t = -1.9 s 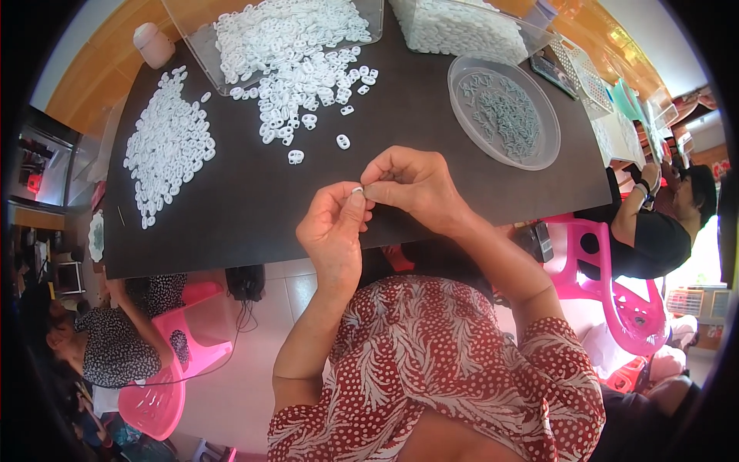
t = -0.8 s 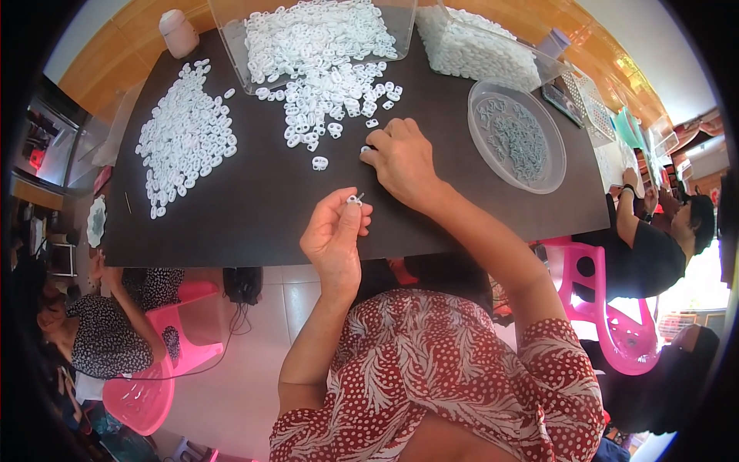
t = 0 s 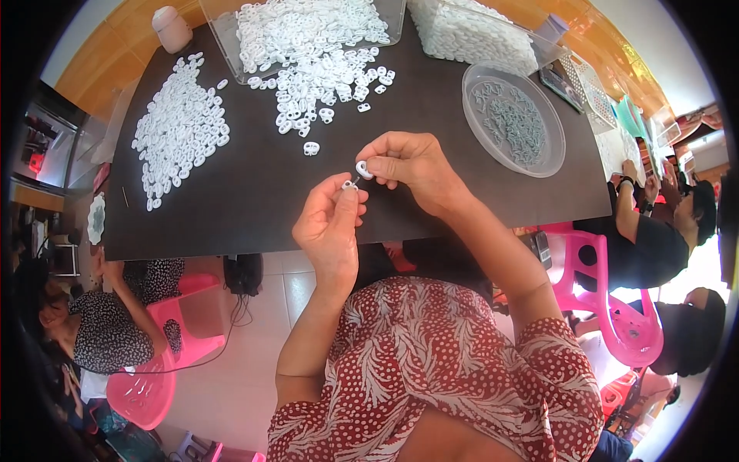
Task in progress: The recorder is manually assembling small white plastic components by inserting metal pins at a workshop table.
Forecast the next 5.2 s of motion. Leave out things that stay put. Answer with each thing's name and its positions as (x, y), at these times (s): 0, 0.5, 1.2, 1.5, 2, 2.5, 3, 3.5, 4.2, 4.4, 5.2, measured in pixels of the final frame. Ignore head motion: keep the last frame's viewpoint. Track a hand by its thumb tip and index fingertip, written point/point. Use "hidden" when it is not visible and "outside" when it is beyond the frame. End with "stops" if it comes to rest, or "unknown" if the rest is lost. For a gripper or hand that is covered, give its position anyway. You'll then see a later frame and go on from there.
white plastic cord-lock piece: (348, 186) (347, 190) (348, 190) (353, 189) (359, 189) (363, 186) (365, 189) (368, 197) (367, 206) (366, 206) (364, 216)
white two-hole plastic shell: (364, 170) (359, 176) (352, 183) (352, 183) (360, 184) (363, 180) (365, 183) (369, 190) (367, 198) (367, 200) (365, 213)
left hand: (350, 188)/(348, 175) (350, 192)/(349, 180) (352, 191)/(348, 176) (350, 188)/(347, 173) (353, 187)/(353, 173) (354, 182)/(353, 169) (354, 186)/(356, 172) (354, 196)/(354, 181) (356, 207)/(353, 190) (357, 210)/(353, 189) (355, 226)/(351, 205)
right hand: (369, 164)/(363, 162) (364, 171)/(360, 168) (364, 178)/(358, 177) (366, 181)/(356, 177) (374, 185)/(366, 177) (375, 193)/(375, 175) (373, 197)/(375, 174) (373, 203)/(380, 178) (370, 212)/(373, 186) (368, 211)/(374, 185) (361, 220)/(368, 199)

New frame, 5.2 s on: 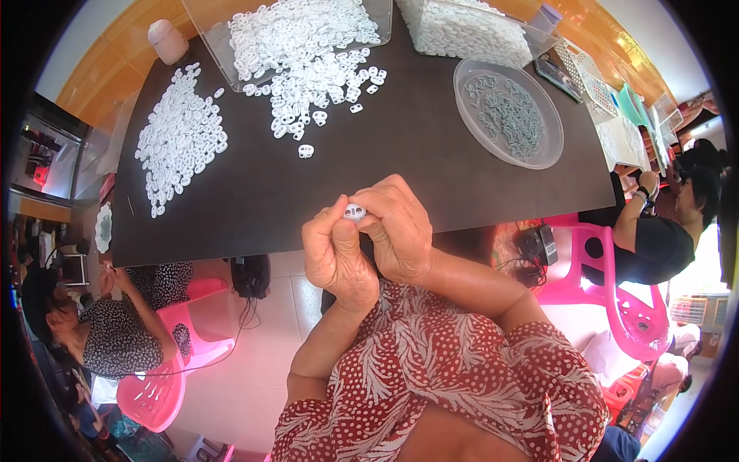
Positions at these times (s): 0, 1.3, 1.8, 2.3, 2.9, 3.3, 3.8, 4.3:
white plastic cord-lock piece: (354, 215) outside hidden hidden hidden hidden hidden hidden
white two-hole plastic shell: (354, 211) outside hidden hidden hidden hidden hidden hidden
white two-hole plastic shell: (306, 151) (314, 150) (318, 150) (316, 171) stops
white plastic cord-lock piece: hidden hidden hidden hidden (343, 170) (369, 177) (373, 183) (378, 187)
left hand: (346, 224)/(342, 204) (308, 154)/(311, 143) (313, 155)/(313, 143) (302, 148)/(305, 140) (341, 172)/(339, 169) (367, 177)/(364, 173) (372, 182)/(371, 180) (375, 183)/(374, 181)
right hand: (352, 219)/(358, 197) outside (492, 25)/(491, 22) (494, 135)/(490, 132) (480, 136)/(485, 136) (490, 125)/(490, 125) (488, 118)/(487, 117) (489, 110)/(489, 116)

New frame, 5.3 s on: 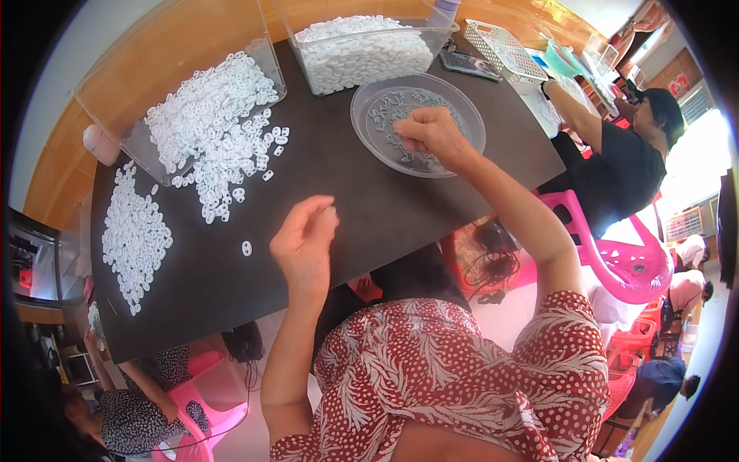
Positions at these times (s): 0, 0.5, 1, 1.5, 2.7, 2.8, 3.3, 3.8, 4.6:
white plastic cord-lock piece: (333, 208) hidden hidden hidden hidden hidden (368, 183) (327, 209) (300, 234)
small metal spring pin: (394, 127) (395, 133) (396, 136) (394, 135) (401, 132) (401, 132) (370, 176) (348, 197) (309, 232)
left hand: (331, 209)/(330, 200) (395, 138)/(392, 136) (393, 141)/(396, 140) (391, 135)/(391, 138) (381, 131)/(378, 123) (380, 133)/(379, 125) (365, 171)/(365, 174) (327, 207)/(330, 202) (297, 234)/(300, 231)
right hand: (398, 126)/(409, 140) (401, 125)/(408, 140) (401, 132)/(404, 140) (403, 130)/(402, 136) (409, 134)/(408, 135) (408, 136)/(407, 137) (380, 171)/(380, 170) (357, 197)/(357, 194) (317, 228)/(317, 229)

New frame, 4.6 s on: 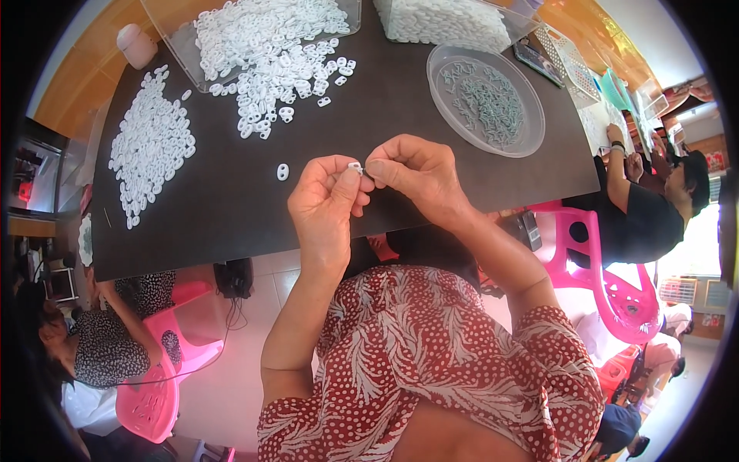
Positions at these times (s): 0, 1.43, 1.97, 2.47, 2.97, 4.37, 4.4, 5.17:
white two-hole plastic shell: (282, 172) (282, 172) (282, 172) (282, 172) (292, 165) (309, 174) stops
white plastic cord-lock piece: (354, 167) (329, 176) (312, 186) (266, 200) (271, 195) (314, 181) stops
small metal spring pin: (365, 169) (337, 178) (318, 184) (273, 192) (277, 188) hidden hidden hidden
left hand: (352, 167)/(355, 165) (327, 177)/(330, 177) (313, 189)/(316, 186) (264, 201)/(263, 190) (267, 196)/(267, 188) (304, 182)/(304, 180) (304, 181)/(303, 180) (303, 180)/(299, 166)
right hand: (377, 165)/(373, 167) (348, 172)/(348, 176) (327, 182)/(335, 184) (300, 173)/(300, 161) (301, 167)/(294, 161) (320, 167)/(316, 165) (319, 168)/(316, 165) (322, 191)/(313, 173)

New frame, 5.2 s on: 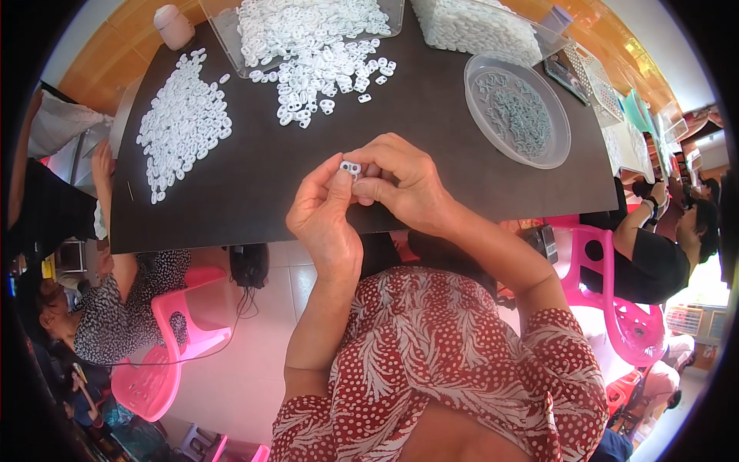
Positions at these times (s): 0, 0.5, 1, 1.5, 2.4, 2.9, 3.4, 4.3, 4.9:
white two-hole plastic shell: (350, 167) (353, 170) (349, 177) (346, 175) (357, 182) (358, 174) hidden hidden hidden
heap of white plastic pieces: (321, 74) (321, 74) (321, 74) (321, 74) (321, 74) (321, 74) (321, 74) (326, 74) (324, 94)
left hand: (342, 170)/(339, 157) (342, 174)/(342, 160) (336, 183)/(339, 173) (332, 184)/(332, 172) (343, 192)/(348, 181) (345, 181)/(351, 171) (349, 174)/(348, 155) (309, 79)/(291, 59) (307, 75)/(290, 51)
right hand: (360, 183)/(354, 164) (364, 180)/(359, 161) (357, 188)/(357, 166) (353, 190)/(353, 162) (357, 186)/(364, 171) (358, 178)/(363, 167) (489, 45)/(486, 37) (358, 57)/(348, 44) (345, 63)/(326, 47)

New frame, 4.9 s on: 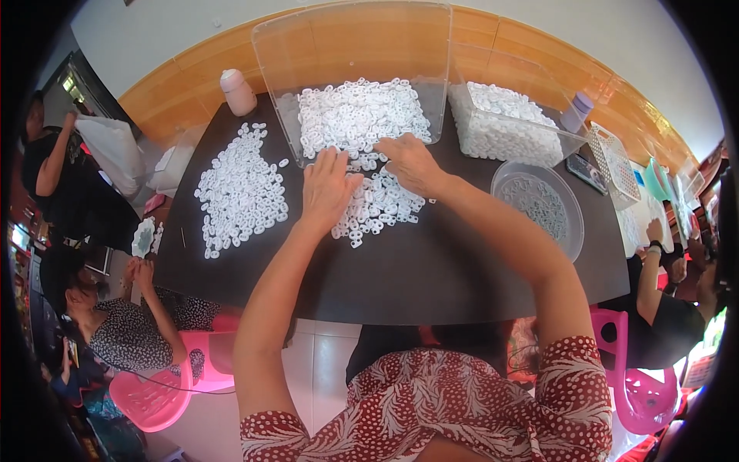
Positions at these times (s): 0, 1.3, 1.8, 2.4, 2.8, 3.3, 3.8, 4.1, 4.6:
large clear plastic bin: (356, 81) (356, 81) (358, 83) (355, 78) (354, 100) (354, 105) (346, 107) stops
heap of white plastic pieces: (372, 196) (381, 209) (381, 201) stops
left hand: (359, 177)/(345, 151) (371, 169)/(365, 157) (296, 137)/(288, 135) (275, 93)/(270, 106) (269, 88)/(266, 94) (268, 103)/(272, 104) (275, 163)/(286, 159) (293, 183)/(305, 177) (322, 271)/(321, 262)
right hand: (391, 168)/(377, 151) (378, 171)/(372, 153) (433, 80)/(446, 70) (431, 51)/(437, 46) (428, 61)/(433, 63) (425, 64)/(429, 65) (431, 74)/(430, 72) (453, 140)/(449, 135) (454, 216)/(451, 212)

